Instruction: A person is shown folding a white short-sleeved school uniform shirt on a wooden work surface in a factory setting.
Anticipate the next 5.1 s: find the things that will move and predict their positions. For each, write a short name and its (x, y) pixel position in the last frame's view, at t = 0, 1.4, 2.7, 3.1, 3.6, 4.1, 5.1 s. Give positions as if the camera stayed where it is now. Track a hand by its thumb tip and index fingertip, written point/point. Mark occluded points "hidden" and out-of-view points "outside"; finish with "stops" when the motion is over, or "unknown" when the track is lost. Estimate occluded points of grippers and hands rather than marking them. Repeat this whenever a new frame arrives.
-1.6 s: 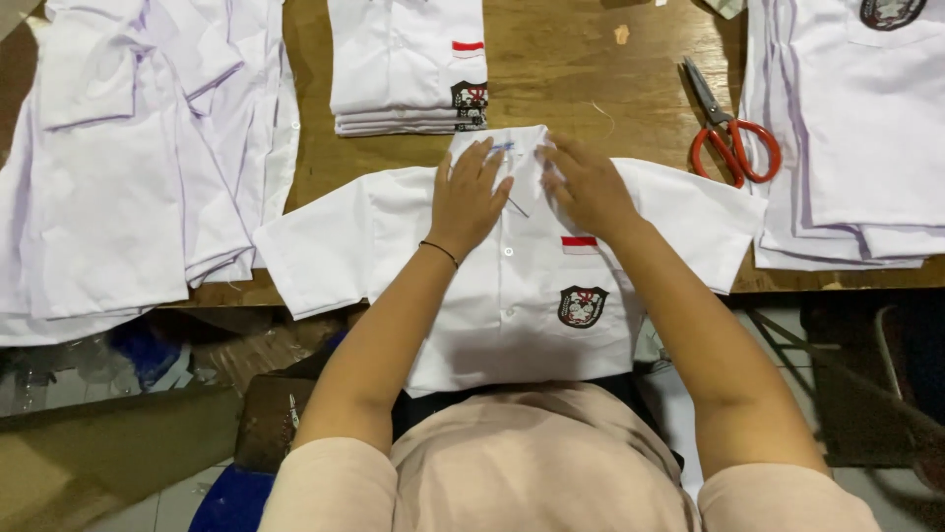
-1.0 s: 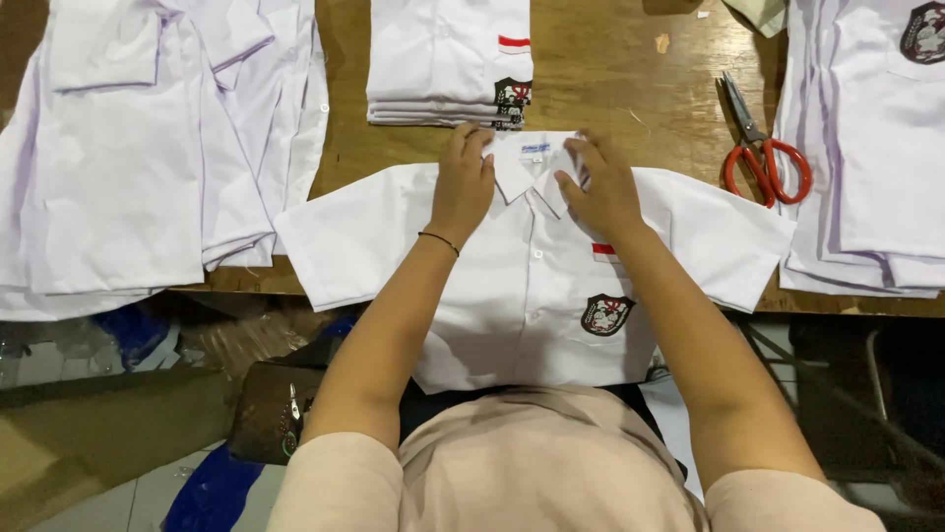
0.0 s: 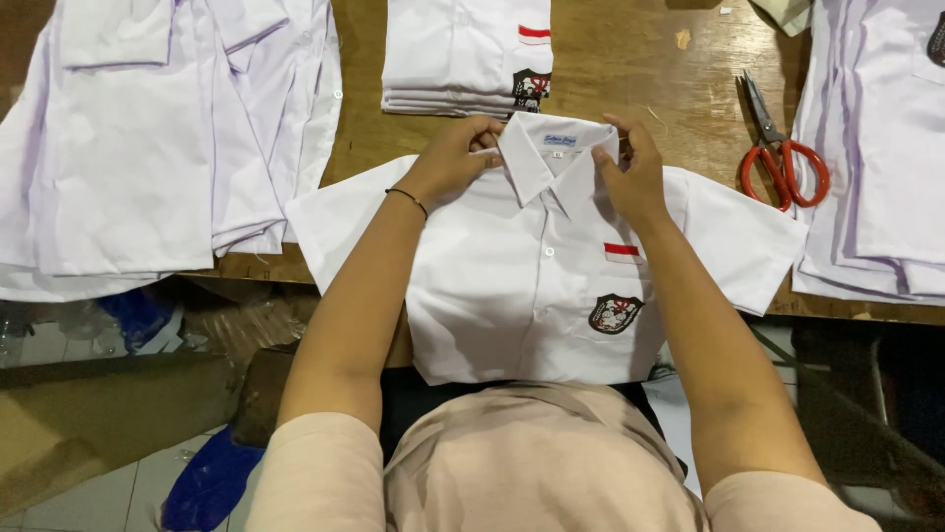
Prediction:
white short-sleeved uniform shirt: (542, 270) (547, 274) (797, 159) (714, 112) (598, 196) (532, 207) (554, 221)
left hand: (504, 162)/(505, 130) (526, 169)/(510, 131) outside (518, 85)/(501, 56) (438, 247)/(430, 228) (358, 176)/(321, 147) (356, 247)/(349, 214)
right hand: (597, 152)/(604, 116) (589, 180)/(619, 146) outside (673, 223)/(670, 244) (456, 268)/(452, 257) (673, 261)/(674, 216) (848, 221)/(850, 239)

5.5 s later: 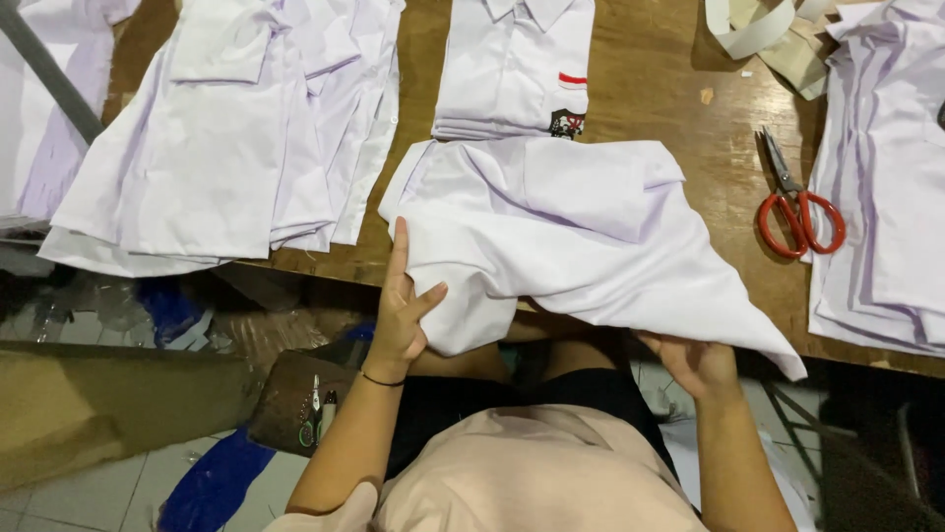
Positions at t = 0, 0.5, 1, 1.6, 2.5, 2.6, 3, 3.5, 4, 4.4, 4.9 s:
white short-sleeved uniform shirt: (569, 251) (559, 229) (596, 262) (607, 262) (616, 264) (616, 264) (574, 279) (581, 284) (585, 263) (585, 261) (586, 255)
left hand: (443, 281)/(396, 219) (401, 274)/(364, 215) (433, 294)/(402, 231) (429, 311)/(433, 277) (471, 188)/(457, 185) (463, 187)/(449, 183) (419, 198)/(417, 186) (511, 196)/(498, 207) (450, 93)/(451, 95) (452, 86)/(448, 87) (436, 80)/(430, 78)
right hand: (726, 321)/(675, 321) (751, 291)/(705, 286) (814, 275)/(766, 268) (795, 280)/(799, 271) (797, 260)/(815, 256) (798, 262)/(814, 256) (755, 297)/(764, 288) (762, 229)/(773, 228) (772, 219)/(786, 220) (779, 194)/(774, 200) (777, 224)/(767, 207)

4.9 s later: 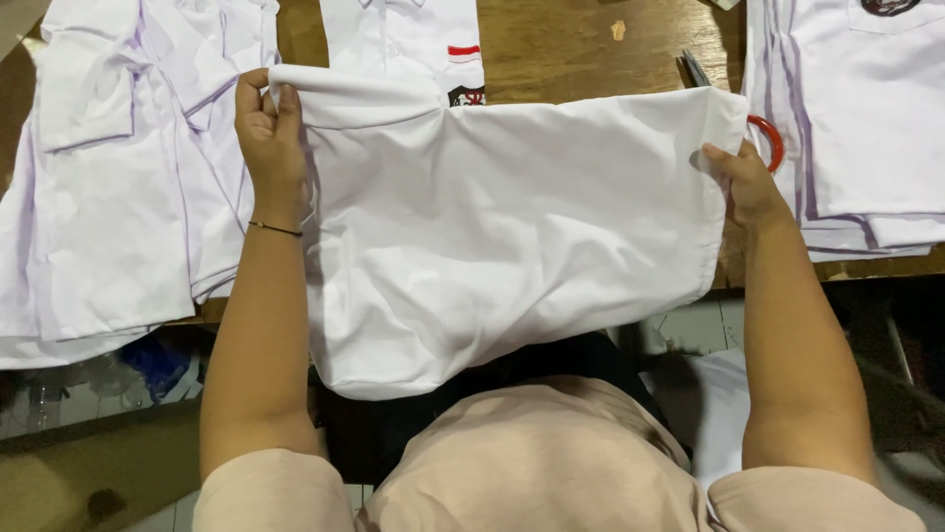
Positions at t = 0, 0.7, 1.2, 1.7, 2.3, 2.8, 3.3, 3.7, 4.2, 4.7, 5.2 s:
white short-sleeved uniform shirt: (509, 229) (515, 240) (526, 246) (514, 247) (512, 241) (500, 238) (500, 236) (503, 242) (500, 237) (502, 241) (506, 243)
left hand: (287, 84)/(282, 84) (313, 150)/(289, 122) (370, 235)/(351, 206) (365, 240)/(351, 205) (379, 228)/(370, 197) (379, 225)/(367, 195) (378, 224)/(371, 193) (366, 223)/(367, 195) (355, 228)/(358, 195) stops
right hand: (704, 148)/(695, 130) (716, 183)/(707, 188) (711, 195)/(725, 161) (719, 209)/(751, 170) (615, 235)/(637, 201) (566, 244)/(581, 206) (721, 255)/(752, 218) (703, 248)/(720, 219) (415, 221)/(410, 203) (436, 184)/(442, 187) (599, 98)/(611, 72)

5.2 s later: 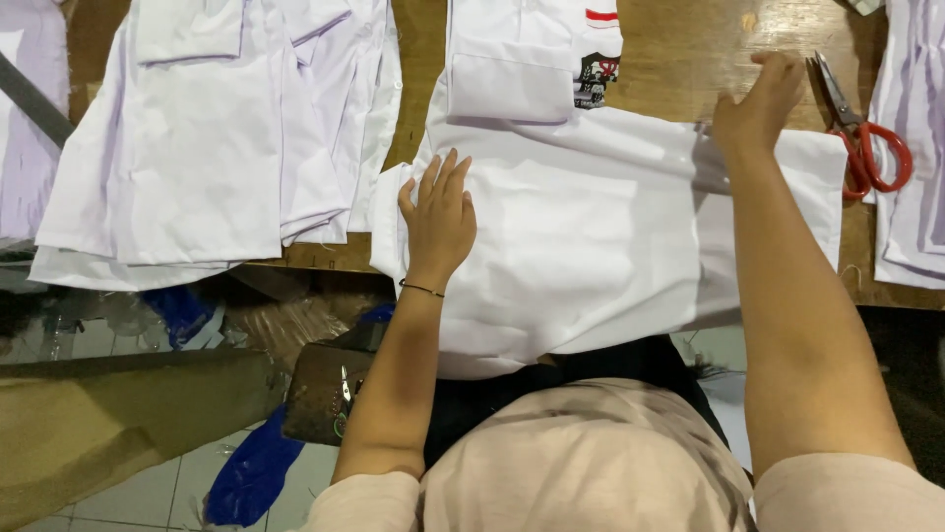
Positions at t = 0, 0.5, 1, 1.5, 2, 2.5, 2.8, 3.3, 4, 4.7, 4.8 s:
left hand: (460, 197)/(470, 164) (457, 188)/(465, 158) (436, 186)/(448, 157) (441, 186)/(449, 161) (435, 183)/(445, 162) (437, 184)/(445, 163) (439, 184)/(446, 161) (452, 185)/(462, 170) (460, 190)/(469, 174) (450, 125)/(414, 97) (452, 120)/(428, 100)
right hand: (729, 91)/(754, 65) (501, 195)/(502, 182) (481, 250)/(488, 251) (486, 262)/(488, 263) (472, 247)/(475, 245) (458, 264)/(468, 267) (480, 229)/(488, 236) (715, 72)/(715, 78) (602, 211)/(615, 219) (821, 150)/(841, 167) (838, 142)/(851, 133)

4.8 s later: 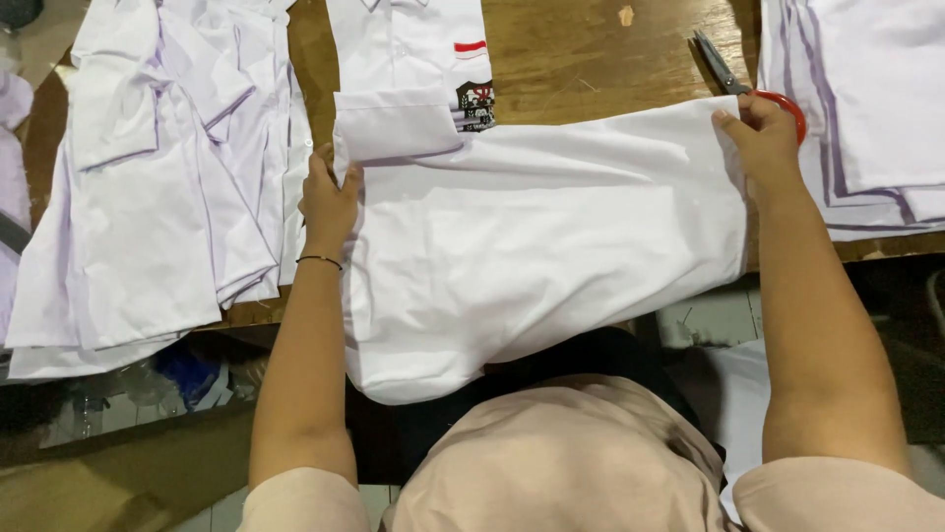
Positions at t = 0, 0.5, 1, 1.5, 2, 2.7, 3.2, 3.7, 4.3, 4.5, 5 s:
white short-sleeved uniform shirt: (539, 236) (539, 226) (537, 232) (534, 253) (535, 258) (526, 260) (527, 263) (533, 264) (538, 253) stops
left hand: (353, 165)/(331, 150) (321, 142)/(323, 160) (359, 193)/(334, 157) (315, 221)/(328, 219) (317, 236)/(314, 198) (399, 285)/(407, 281) (391, 306)/(389, 306) (337, 198)/(324, 225) (342, 193)/(336, 196) (329, 197)/(323, 185) (368, 240)/(356, 213)
right hand: (719, 114)/(731, 104) (740, 109)/(752, 90) (727, 163)/(744, 102) (761, 183)/(748, 178) (761, 179)/(742, 183) (739, 205)/(750, 171) (751, 170)/(769, 165) (735, 159)/(735, 176) (734, 164)/(742, 174) (729, 180)/(754, 165) (712, 192)/(751, 163)

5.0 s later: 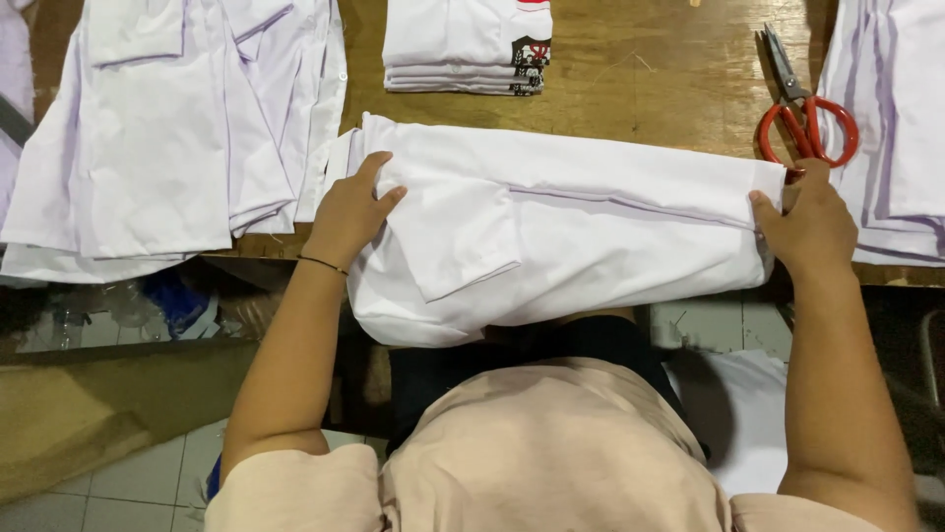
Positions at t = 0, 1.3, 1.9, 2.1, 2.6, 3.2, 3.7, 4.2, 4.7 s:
left hand: (399, 188)/(389, 159) (383, 115)/(385, 119) (376, 120)/(371, 121) (381, 113)/(384, 100) (413, 181)/(429, 156) (400, 233)/(412, 225) (406, 187)/(388, 202) (396, 197)/(389, 178) (470, 200)/(462, 161)
right hand: (756, 195)/(801, 171) (707, 203)/(719, 171) (709, 204)/(722, 170) (717, 204)/(736, 168) (661, 217)/(671, 185) (509, 227)/(495, 217) (516, 184)/(523, 203) (512, 180)/(525, 199) (480, 217)/(485, 179)

